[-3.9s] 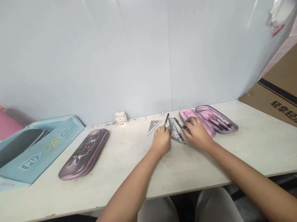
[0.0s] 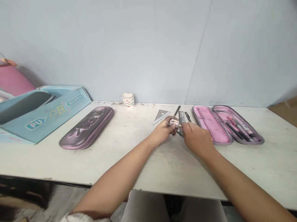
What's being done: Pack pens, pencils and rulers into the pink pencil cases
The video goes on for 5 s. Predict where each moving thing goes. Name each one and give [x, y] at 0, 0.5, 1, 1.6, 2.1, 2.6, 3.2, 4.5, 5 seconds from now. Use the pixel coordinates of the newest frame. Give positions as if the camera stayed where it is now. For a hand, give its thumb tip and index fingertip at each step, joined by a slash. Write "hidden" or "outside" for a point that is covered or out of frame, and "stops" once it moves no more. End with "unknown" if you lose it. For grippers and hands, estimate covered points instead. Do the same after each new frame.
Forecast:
small pale pink pencil sharpener: [174, 122] [178, 125] [176, 125] [175, 124] [182, 127] [179, 125] [179, 125] [173, 119] [189, 115]
pale yellow pencil: [181, 125] [185, 128] [182, 129] [182, 128] [188, 131] [185, 128] [185, 128] [186, 120] [200, 113]
left hand: [178, 125]/[178, 124] [181, 129]/[182, 125] [180, 129]/[180, 127] [179, 127]/[179, 125] [183, 130]/[185, 128] [182, 128]/[182, 125] [182, 129]/[183, 126] [179, 119]/[177, 117] [198, 113]/[194, 112]
right hand: [182, 130]/[182, 132] [183, 128]/[185, 135] [182, 131]/[184, 138] [183, 131]/[183, 134] [186, 128]/[190, 137] [187, 129]/[187, 135] [187, 129]/[188, 136] [189, 126]/[185, 113] [204, 120]/[200, 108]

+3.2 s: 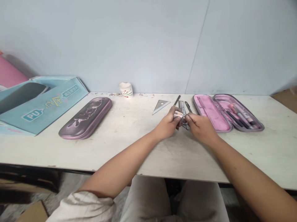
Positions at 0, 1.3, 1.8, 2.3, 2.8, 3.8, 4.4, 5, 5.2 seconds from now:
small pale pink pencil sharpener: [178, 114] [171, 108] [185, 102] [238, 112] [167, 107] [76, 101] [97, 100] [112, 100] [126, 96]
pale yellow pencil: [184, 118] [185, 109] [199, 102] hidden hidden hidden hidden hidden hidden
white patterned paper cup: [126, 90] [126, 90] [126, 90] [126, 90] [126, 90] [120, 104] [123, 109] [128, 99] [134, 91]
left hand: [181, 118]/[182, 116] [178, 107]/[176, 106] [197, 101]/[193, 100] [257, 114]/[246, 113] [175, 108]/[173, 108] [74, 101]/[79, 101] [112, 103]/[112, 99] [113, 102]/[117, 98] [129, 98]/[132, 94]
right hand: [186, 118]/[187, 126] [188, 115]/[184, 103] [203, 109]/[200, 96] [250, 110]/[247, 111] [230, 114]/[227, 112] [120, 105]/[124, 103] [124, 112]/[129, 111] [130, 96]/[133, 94] [138, 96]/[136, 92]

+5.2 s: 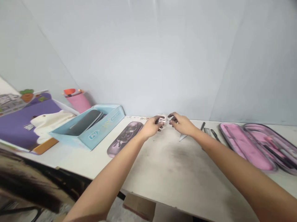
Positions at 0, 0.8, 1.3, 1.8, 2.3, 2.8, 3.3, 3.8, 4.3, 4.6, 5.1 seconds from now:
small pale pink pencil sharpener: [161, 120] [267, 120] hidden hidden hidden [265, 126] stops
dark red pencil with yellow end: [222, 150] [222, 150] [222, 150] [222, 150] [222, 150] [222, 150] [246, 143] outside hidden hidden hidden
left hand: [165, 123]/[167, 119] [265, 128]/[259, 116] [260, 128]/[254, 121] [258, 127]/[253, 123] [255, 126]/[249, 120] [223, 133]/[223, 130] [254, 144]/[241, 147] [296, 146]/[291, 142] [281, 146]/[274, 139] [221, 136]/[219, 132] [205, 143]/[204, 138]
right hand: [171, 121]/[169, 117] [274, 122]/[268, 118] [267, 122]/[263, 118] [270, 121]/[264, 122] [282, 128]/[277, 129] [245, 146]/[241, 142] [250, 149]/[248, 145] outside outside outside [225, 138]/[225, 136]

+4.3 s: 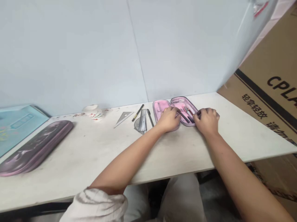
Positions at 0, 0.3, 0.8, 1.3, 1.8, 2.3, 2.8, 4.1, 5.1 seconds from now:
black pen: [150, 118] [150, 118] [150, 118] [137, 117] [142, 126] [137, 124] [141, 122] [178, 108] hidden
black pen with yellow band: [138, 113] [138, 113] [138, 113] [138, 113] [138, 113] [138, 113] [138, 113] hidden [155, 98]
left hand: [181, 115]/[180, 112] [143, 119]/[144, 116] [130, 130]/[132, 125] [128, 127]/[129, 115] [136, 130]/[138, 130] [134, 130]/[139, 125] [127, 128]/[134, 127] [150, 116]/[150, 112] [152, 123]/[157, 123]
right hand: [197, 114]/[199, 114] [197, 115]/[200, 115] [151, 120]/[153, 118] [142, 123]/[144, 122] [142, 126]/[142, 125] [142, 126]/[141, 123] [147, 123]/[146, 121] [181, 113]/[182, 112] [152, 108]/[152, 112]

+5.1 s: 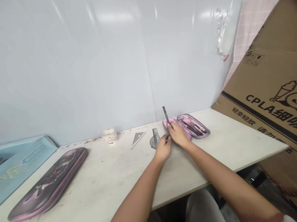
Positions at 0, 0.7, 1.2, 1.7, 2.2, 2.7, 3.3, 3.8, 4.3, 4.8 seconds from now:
black pen with yellow band: [166, 117] [192, 123] hidden hidden hidden hidden hidden hidden hidden hidden
clear narrow triangle ruler: [138, 138] [138, 138] [138, 138] [138, 138] [138, 137] [157, 122] [179, 127] [175, 131] stops
left hand: [171, 137]/[174, 137] [201, 133]/[196, 127] [172, 136]/[167, 130] [141, 142]/[130, 142] [137, 144]/[136, 145] [164, 142]/[161, 128] [189, 142]/[182, 134] [163, 144]/[153, 141] [155, 143]/[150, 141] [152, 140]/[152, 140]
right hand: [169, 124]/[168, 128] [201, 124]/[200, 124] [202, 126]/[201, 125] [170, 131]/[170, 129] [137, 141]/[142, 139] [163, 130]/[160, 125] [181, 129]/[180, 131] [170, 135]/[169, 134] [155, 141]/[161, 139] [156, 139]/[159, 137]

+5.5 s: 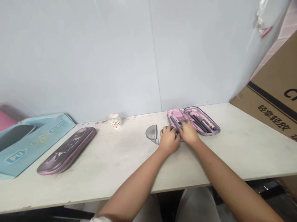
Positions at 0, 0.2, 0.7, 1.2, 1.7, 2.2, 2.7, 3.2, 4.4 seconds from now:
pink zip pencil case with pink lining: [194, 122] [194, 122] [194, 122] [194, 122] [194, 122] [194, 122] [194, 122] [194, 122] [173, 130]
clear gray protractor: [151, 132] [151, 132] [151, 132] [150, 135] [172, 120] [180, 126] [180, 128] hidden hidden
clear gray triangle ruler: [155, 139] [155, 139] [155, 139] [153, 137] [150, 135] [150, 134] [153, 139] [165, 121] hidden
left hand: [178, 134]/[179, 133] [179, 136]/[179, 134] [151, 131]/[145, 129] [150, 130]/[148, 135] [170, 125]/[168, 124] [170, 125]/[168, 124] [150, 143]/[152, 139] [153, 139]/[156, 128] [181, 146]/[182, 123]
right hand: [180, 126]/[179, 122] [179, 128]/[179, 128] [168, 131]/[168, 126] [151, 141]/[155, 136] [176, 130]/[175, 119] [182, 130]/[182, 130] [161, 133]/[161, 131] [169, 126]/[170, 120] [192, 117]/[187, 120]

